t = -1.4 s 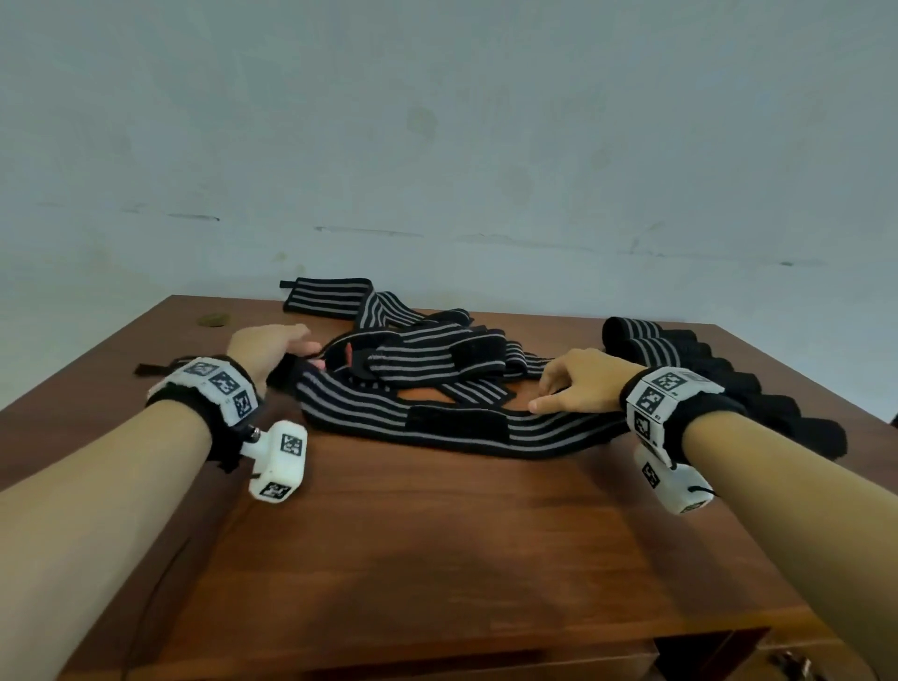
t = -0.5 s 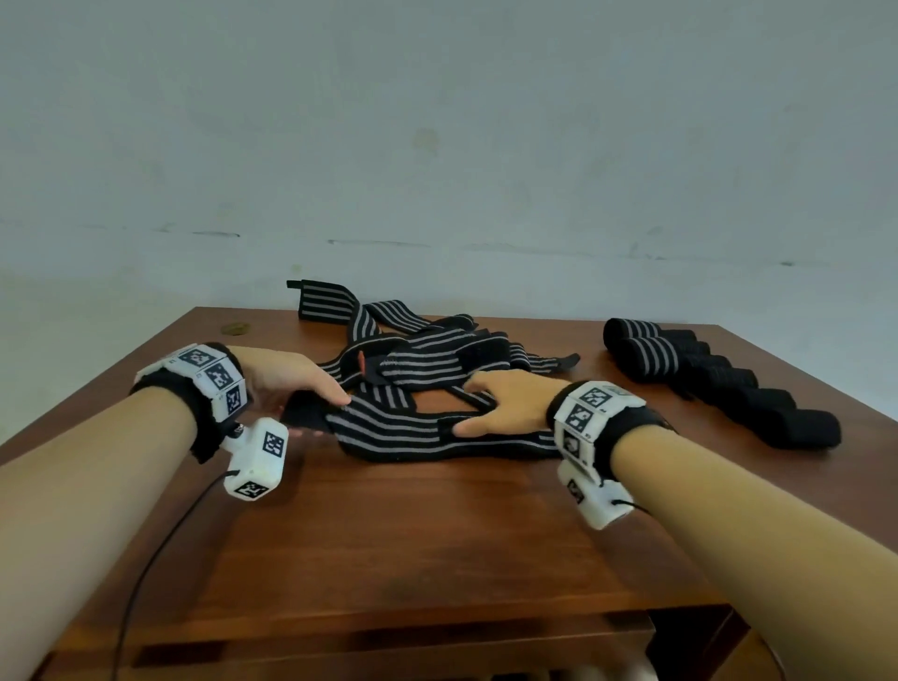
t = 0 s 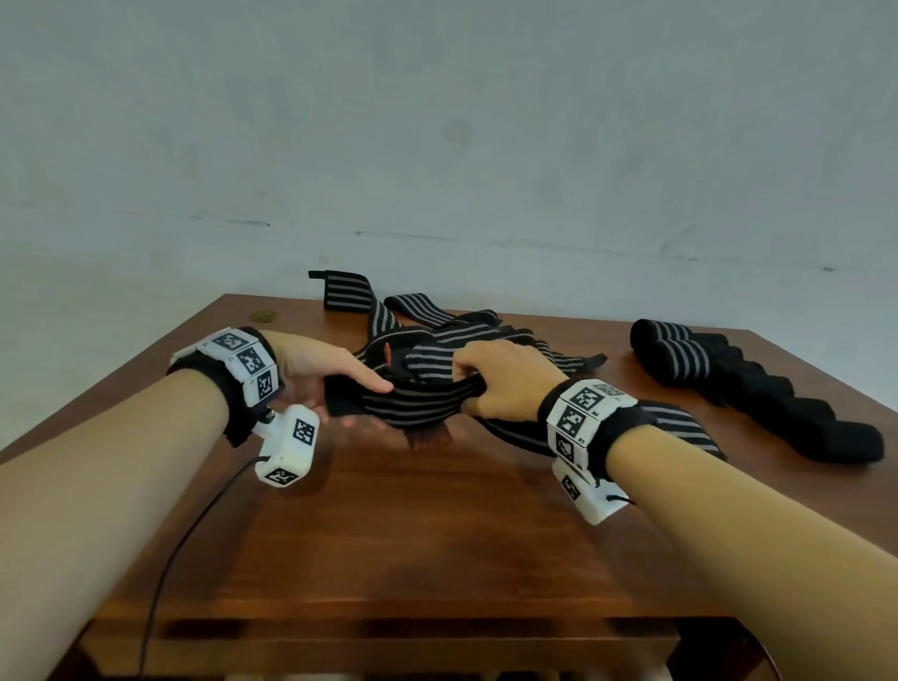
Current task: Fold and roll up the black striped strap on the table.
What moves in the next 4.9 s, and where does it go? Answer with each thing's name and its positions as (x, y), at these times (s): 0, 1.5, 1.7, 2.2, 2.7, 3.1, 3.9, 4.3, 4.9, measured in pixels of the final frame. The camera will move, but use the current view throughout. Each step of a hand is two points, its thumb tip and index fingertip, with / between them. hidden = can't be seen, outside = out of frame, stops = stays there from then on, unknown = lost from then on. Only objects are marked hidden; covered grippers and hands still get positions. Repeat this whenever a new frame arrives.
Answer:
black strap with grey stripes: (508, 427) (542, 467) stops
black strap with grey stripes: (438, 354) (438, 354) (466, 347) (432, 350) (424, 334) (412, 348) (399, 354) (406, 367) (479, 300)
left hand: (397, 400)/(390, 415) (433, 417)/(430, 387) (430, 343)/(426, 326) (406, 352)/(396, 345) (414, 312)/(401, 340) (407, 388)/(398, 358) (411, 393)/(398, 368) (415, 392)/(402, 368) (474, 376)/(429, 336)
right hand: (460, 405)/(462, 387) (516, 408)/(536, 376) (484, 384)/(491, 350) (444, 383)/(453, 347) (452, 327)/(465, 347) (412, 374)/(410, 365) (411, 382)/(396, 357) (397, 359)/(402, 364) (487, 217)/(484, 224)

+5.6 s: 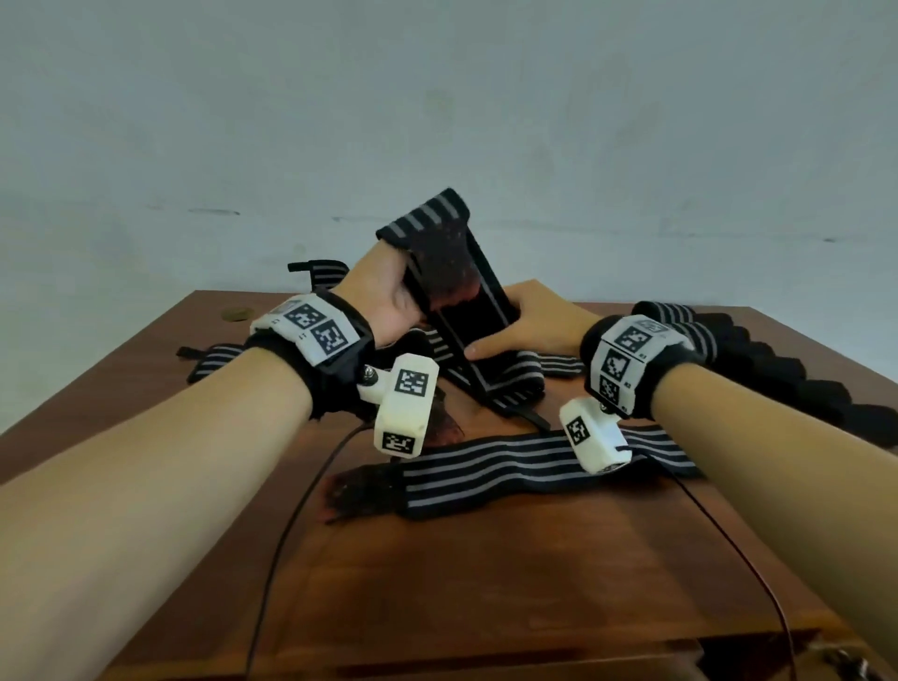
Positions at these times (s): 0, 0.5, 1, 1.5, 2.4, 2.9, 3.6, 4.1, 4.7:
black strap with grey stripes: (540, 463) (540, 463) (540, 463) (540, 463) (540, 463) (530, 481) (485, 433) (466, 490) (422, 515)
black strap with grey stripes: (474, 316) (479, 368) (504, 369) (535, 441) (544, 449) (535, 472) (491, 423) (472, 476) (434, 502)
left hand: (440, 234)/(455, 238) (373, 249)/(405, 295) (422, 397)/(427, 398) (413, 456)/(429, 450) (401, 448)/(405, 453) (397, 447)/(391, 447) (396, 296)/(393, 282) (408, 265)/(416, 265) (443, 309)/(454, 308)
right hand: (470, 349)/(467, 324) (547, 404)/(528, 374) (565, 375)/(569, 353) (573, 410)/(588, 380) (605, 424)/(640, 381) (460, 502)/(439, 420) (431, 358)/(449, 354) (422, 357)/(418, 323) (467, 376)/(465, 356)

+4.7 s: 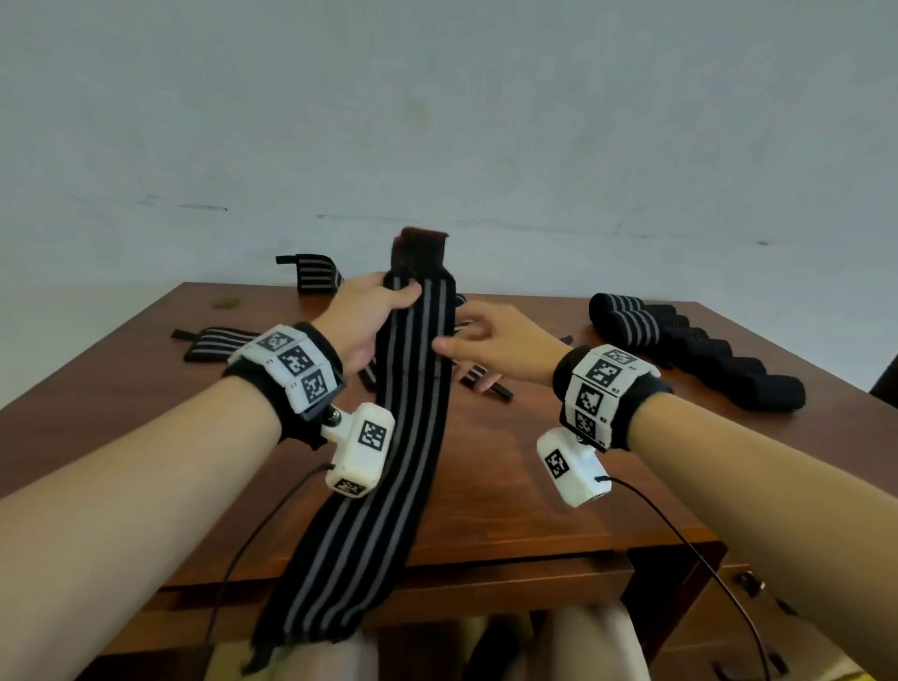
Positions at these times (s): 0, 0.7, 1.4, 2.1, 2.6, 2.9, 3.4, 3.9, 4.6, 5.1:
black strap with grey stripes: (400, 470) (456, 463) (426, 447) (427, 456) (417, 392) (416, 404) (414, 409) (416, 467) (408, 433) (429, 482)
black strap with grey stripes: (410, 449) (467, 433) (442, 415) (442, 422) (467, 380) (469, 383) (461, 384) (439, 396) (450, 398) (443, 403)
left hand: (418, 287)/(427, 287) (426, 289)/(434, 297) (410, 302)/(417, 306) (413, 298)/(424, 302) (407, 292)/(424, 293) (414, 291)/(426, 295) (439, 299)/(433, 293) (389, 287)/(384, 278) (396, 280)/(396, 276) (434, 306)/(439, 292)
right hand: (437, 341)/(436, 326) (455, 297)/(460, 292) (451, 313)/(449, 317) (436, 310)/(432, 305) (484, 269)/(470, 289) (457, 322)/(441, 286) (440, 317)/(450, 283) (434, 358)/(420, 327) (437, 369)/(429, 340) (452, 306)/(454, 296)

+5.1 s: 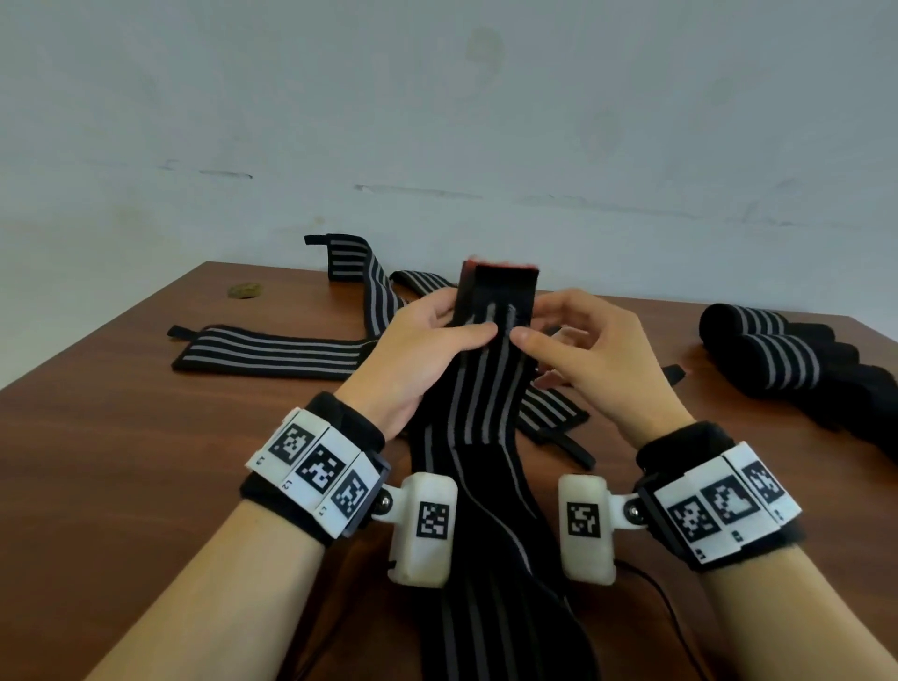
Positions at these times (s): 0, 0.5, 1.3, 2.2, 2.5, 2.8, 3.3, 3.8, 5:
black strap with grey stripes: (466, 576) (471, 570) (481, 581) (482, 584) (483, 588) (477, 577) (471, 557) (477, 555) (475, 570)
black strap with grey stripes: (494, 477) (493, 481) (492, 477) (498, 487) (499, 488) (497, 477) (511, 460) (507, 468) (510, 479)
left hand: (492, 328)/(500, 305) (464, 297)/(491, 303) (490, 298)/(511, 301) (518, 357)/(525, 336) (520, 344)/(527, 336) (497, 338)/(508, 321) (495, 358)/(507, 343) (483, 323)/(497, 328) (496, 344)/(490, 317)
right hand: (519, 331)/(522, 314) (513, 346)/(520, 338) (522, 331)/(521, 331) (547, 310)/(553, 300) (551, 311)/(554, 298) (536, 312)/(529, 296) (525, 333)/(513, 322) (528, 332)/(517, 302) (513, 346)/(509, 324)

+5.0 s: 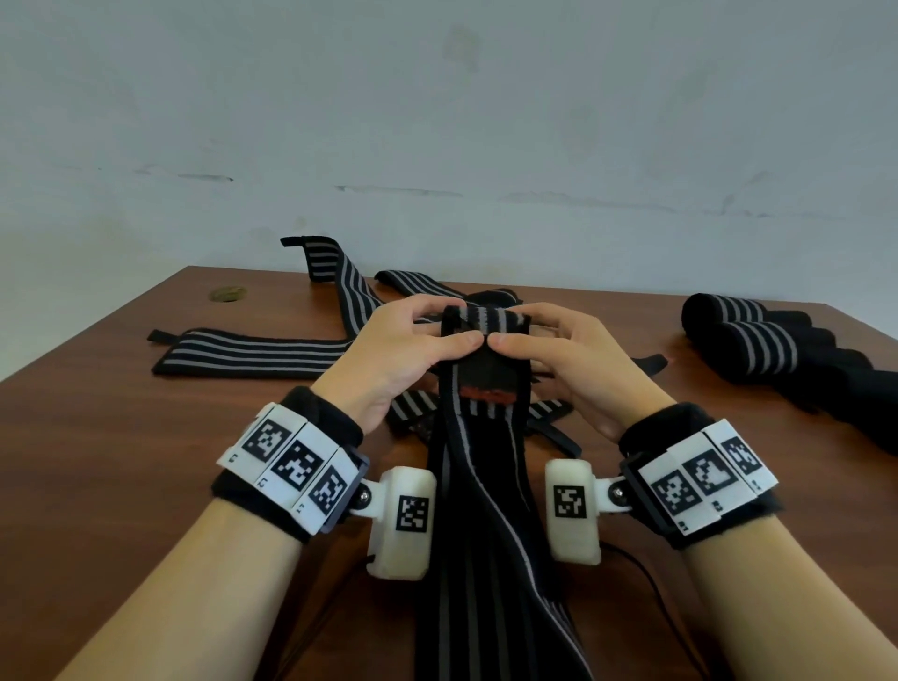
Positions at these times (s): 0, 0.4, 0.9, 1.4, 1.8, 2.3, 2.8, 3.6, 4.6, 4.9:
black strap with grey stripes: (463, 562) (462, 565) (462, 567) (459, 562) (460, 555) (462, 547) (464, 538) (512, 504) (500, 516) (467, 424)
black strap with grey stripes: (497, 470) (501, 473) (493, 474) (492, 475) (487, 470) (492, 461) (494, 453) (472, 440) (448, 414) (467, 403)
left hand: (478, 336)/(473, 309) (493, 310)/(510, 335) (476, 305)/(486, 330) (481, 340)/(478, 329) (480, 347)/(473, 336) (477, 325)/(464, 344) (474, 312)/(476, 334) (462, 282)/(474, 298) (416, 285)/(414, 274) (418, 287)/(415, 273)
right hand: (495, 337)/(492, 316) (498, 346)/(505, 307) (480, 351)/(470, 325) (485, 358)/(474, 336) (483, 363)/(478, 327) (496, 349)/(494, 308) (497, 359)/(495, 296) (477, 336)/(464, 331) (466, 391)/(472, 408) (482, 349)/(463, 385)

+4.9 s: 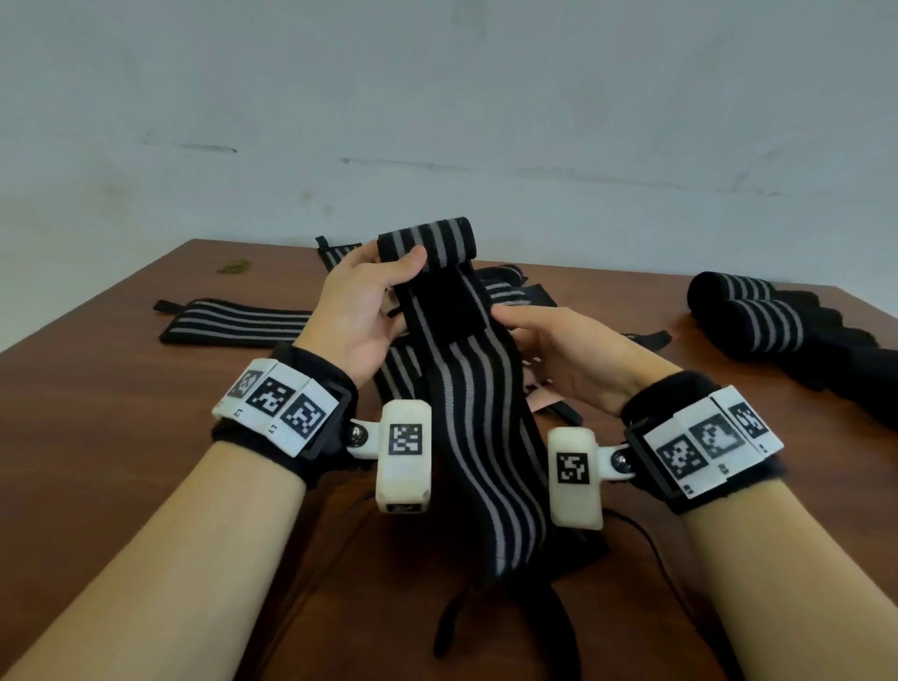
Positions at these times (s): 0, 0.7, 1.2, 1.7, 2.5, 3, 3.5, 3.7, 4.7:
black strap with grey stripes: (470, 393) (452, 384) (485, 378) (496, 397) (497, 397) (495, 370) (496, 358) (493, 357) (485, 357)
black strap with grey stripes: (470, 372) (459, 363) (485, 364) (501, 383) (497, 387) (495, 363) (496, 350) (494, 353) (485, 353)
left hand: (423, 256)/(420, 243) (409, 254)/(377, 226) (479, 288)/(464, 226) (479, 260)/(499, 272) (478, 262)/(501, 299) (487, 277)/(481, 278) (498, 260)/(508, 295) (491, 264)/(504, 290) (466, 250)/(501, 290)
right hand: (486, 318)/(467, 355) (491, 394)/(495, 376) (516, 281)/(522, 244) (510, 308)/(510, 263) (506, 328)/(496, 262) (510, 281)/(491, 288) (512, 285)/(510, 265) (504, 286)/(502, 272) (503, 325)/(501, 268)

